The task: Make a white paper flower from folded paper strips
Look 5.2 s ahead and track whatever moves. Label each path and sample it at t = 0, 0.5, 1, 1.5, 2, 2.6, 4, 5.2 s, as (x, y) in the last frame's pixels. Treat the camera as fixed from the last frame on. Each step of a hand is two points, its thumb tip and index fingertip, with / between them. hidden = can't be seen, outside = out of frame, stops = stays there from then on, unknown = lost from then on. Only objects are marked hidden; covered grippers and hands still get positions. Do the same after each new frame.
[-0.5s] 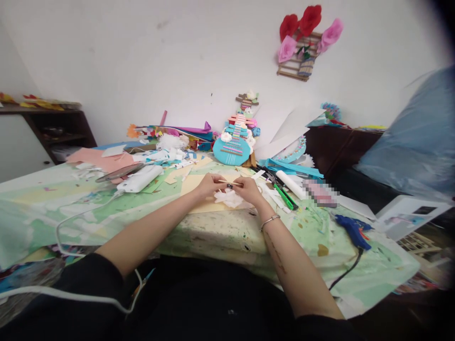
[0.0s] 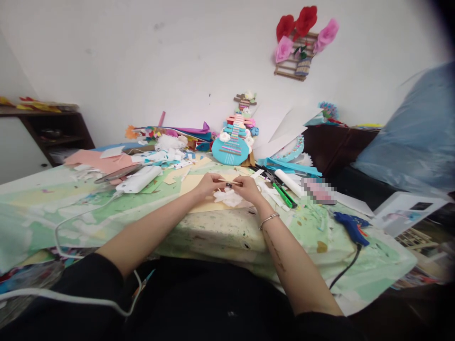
right hand: (232, 185)/(232, 188) (232, 186)/(233, 190) (233, 186)/(233, 190) (234, 186)/(236, 192) (234, 186)/(235, 192) (234, 185)/(236, 191) (234, 183)/(226, 180) (234, 186)/(228, 182)

